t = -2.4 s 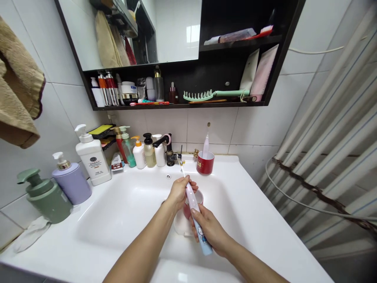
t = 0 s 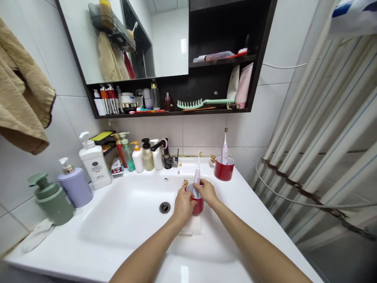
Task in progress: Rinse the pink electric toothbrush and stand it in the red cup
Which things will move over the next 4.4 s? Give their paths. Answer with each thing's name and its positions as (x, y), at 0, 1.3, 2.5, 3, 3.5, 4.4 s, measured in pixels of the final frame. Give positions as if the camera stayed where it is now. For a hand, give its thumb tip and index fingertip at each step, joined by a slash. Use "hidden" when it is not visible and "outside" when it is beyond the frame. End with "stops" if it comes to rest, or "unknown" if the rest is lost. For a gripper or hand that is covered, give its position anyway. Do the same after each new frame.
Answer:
plain pink-blue electric toothbrush: (197, 182) (190, 213) (186, 209) (187, 215) (185, 209) (192, 211)
white brush head with brownish bristles: (199, 158) (170, 176) (166, 176) (167, 176) (166, 176) (169, 178)
left hand: (194, 202)/(195, 199) (178, 182)/(179, 185) (173, 181)/(175, 184) (172, 181)/(174, 184) (172, 182)/(174, 184) (174, 176)/(176, 179)
right hand: (195, 183)/(195, 182) (187, 211)/(184, 211) (184, 209)/(183, 212) (184, 209)/(181, 212) (184, 211)/(183, 212) (189, 206)/(187, 211)

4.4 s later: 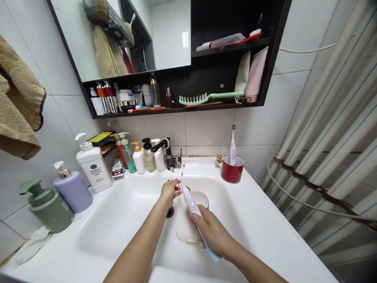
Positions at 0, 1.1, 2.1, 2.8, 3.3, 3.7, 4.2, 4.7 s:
plain pink-blue electric toothbrush: (197, 219) (201, 214) (198, 222) (198, 224) (198, 210) (203, 185) (210, 178) (214, 150)
red cup with gold ornament: (199, 205) (199, 205) (199, 205) (199, 205) (199, 205) (204, 214) (212, 201) (214, 169)
white brush head with yellow bristles: (183, 168) (181, 168) (178, 177) (180, 174) (188, 162) (200, 155) (211, 150) (213, 130)
white brush head with brownish bristles: (171, 182) (189, 168) stops
left hand: (176, 179)/(179, 182) (183, 175)/(183, 176) (186, 185)/(186, 186) (185, 183)/(188, 185) (186, 181)/(187, 181) (201, 216)/(200, 209) (212, 202)/(208, 199) (211, 170)/(213, 168)
right hand: (194, 216)/(192, 221) (199, 212)/(194, 210) (193, 217)/(190, 220) (193, 212)/(192, 219) (197, 195)/(193, 198) (202, 188)/(202, 185) (210, 181)/(209, 181) (211, 154)/(211, 152)

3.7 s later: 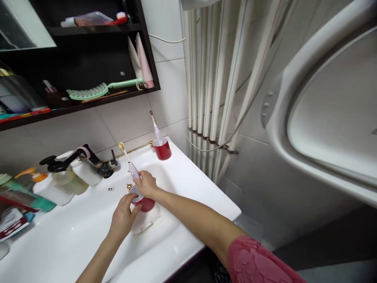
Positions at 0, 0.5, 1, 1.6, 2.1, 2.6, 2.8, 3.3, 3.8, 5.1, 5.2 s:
pink-blue electric toothbrush with cartoon print: (158, 134) (158, 134) (158, 134) (158, 134) (158, 134) (158, 134) (158, 134) (155, 155) (122, 191) (133, 206) (133, 207)
plain pink-blue electric toothbrush: (136, 176) (142, 166) (141, 140) (134, 142) stops
red cup with gold ornament: (163, 149) (163, 149) (163, 149) (163, 149) (163, 149) (163, 149) (161, 151) (163, 172) (139, 200) (136, 198) (136, 198)
red cup with gold ornament: (143, 200) (147, 185) (146, 156) (142, 156) stops
white brush head with grayish bristles: (152, 116) (152, 116) (152, 116) (152, 116) (152, 116) (152, 116) (152, 116) (146, 129) (95, 164) (105, 182) (104, 182)
white brush head with yellow bristles: (123, 150) (133, 141) (133, 121) (128, 123) stops
left hand: (139, 204)/(139, 198) (144, 186)/(142, 186) (143, 158)/(144, 156) (125, 153)/(117, 145) (94, 146)/(92, 135) (101, 154)/(121, 169) (124, 174)/(133, 185) (132, 170)/(132, 168) (106, 182)/(106, 179) (106, 188)/(108, 187) (106, 188)/(108, 187)
right hand: (134, 179)/(135, 177) (140, 169)/(142, 169) (139, 144)/(140, 142) (135, 141)/(137, 131) (110, 144)/(113, 127) (138, 135)/(143, 149) (150, 146)/(157, 144) (156, 176)/(159, 175) (135, 206)/(136, 206) (127, 211)/(128, 213) (128, 211)/(128, 213)

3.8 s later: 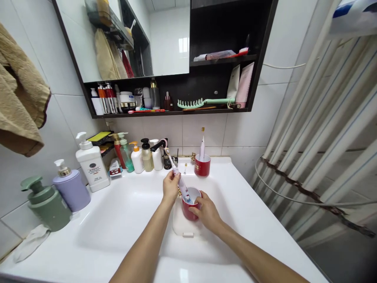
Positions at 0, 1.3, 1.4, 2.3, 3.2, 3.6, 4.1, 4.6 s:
pink-blue electric toothbrush with cartoon print: (183, 188) (189, 207) (189, 207) (196, 199) (191, 209) stops
white brush head with grayish bristles: (169, 155) (169, 172) (169, 172) (181, 167) stops
white brush head with brownish bristles: (186, 167) (186, 167) (186, 167) (186, 167) (171, 171) (172, 169) (176, 169) (178, 169)
left hand: (180, 174)/(179, 172) (176, 178)/(178, 179) (176, 178)/(178, 179) (182, 169)/(181, 170) (177, 175)/(176, 178) (180, 176)/(179, 179) (183, 176)/(184, 180) (184, 177)/(186, 181)

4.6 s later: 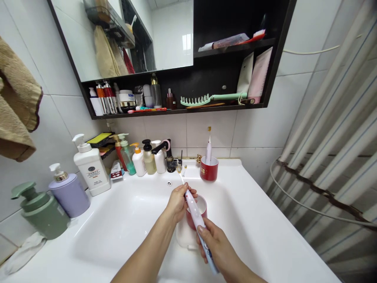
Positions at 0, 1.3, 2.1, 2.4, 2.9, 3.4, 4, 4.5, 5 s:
pink-blue electric toothbrush with cartoon print: (199, 221) (194, 197) (239, 156) (236, 154) (238, 157) stops
plain pink-blue electric toothbrush: (209, 153) (209, 153) (209, 153) (209, 153) (205, 180) (197, 193) (202, 225) (198, 225) (198, 227)
red cup with gold ornament: (197, 211) hidden (241, 178) (235, 174) stops
red cup with gold ornament: (209, 169) (209, 169) (209, 169) (212, 169) (208, 201) (202, 221) (200, 212) stops
white brush head with yellow bristles: (209, 132) (209, 132) (209, 132) (209, 132) (207, 153) (197, 159) (176, 179) (173, 179) (173, 181)
white brush head with brownish bristles: (181, 175) (195, 167) (241, 135) (238, 134) (242, 134) stops
right hand: (198, 224)/(193, 223) (192, 193)/(193, 201) (235, 157)/(236, 164) (233, 154)/(234, 159) (208, 181)/(210, 176) (196, 188)/(195, 185) (196, 219)/(192, 221) (193, 219)/(191, 225) (194, 219)/(192, 229)

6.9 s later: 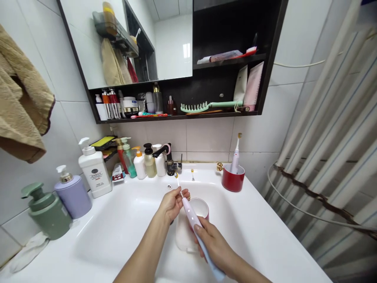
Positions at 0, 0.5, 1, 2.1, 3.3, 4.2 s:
plain pink-blue electric toothbrush: (199, 233) (198, 232) (199, 232) (199, 232) (203, 197) (210, 155)
red cup with gold ornament: (198, 214) (198, 214) (198, 214) (198, 214) (202, 217) (211, 172)
white brush head with grayish bristles: (177, 180) (177, 180) (178, 182) (182, 180) (204, 167) (210, 136)
left hand: (182, 187)/(183, 190) (181, 186)/(181, 188) (186, 189)/(185, 191) (189, 188)/(190, 194) (198, 218)/(203, 217) (208, 171)/(211, 164)
right hand: (195, 223)/(192, 227) (195, 221)/(192, 226) (197, 220)/(194, 227) (196, 218)/(193, 225) (201, 193)/(199, 197) (209, 156)/(209, 155)

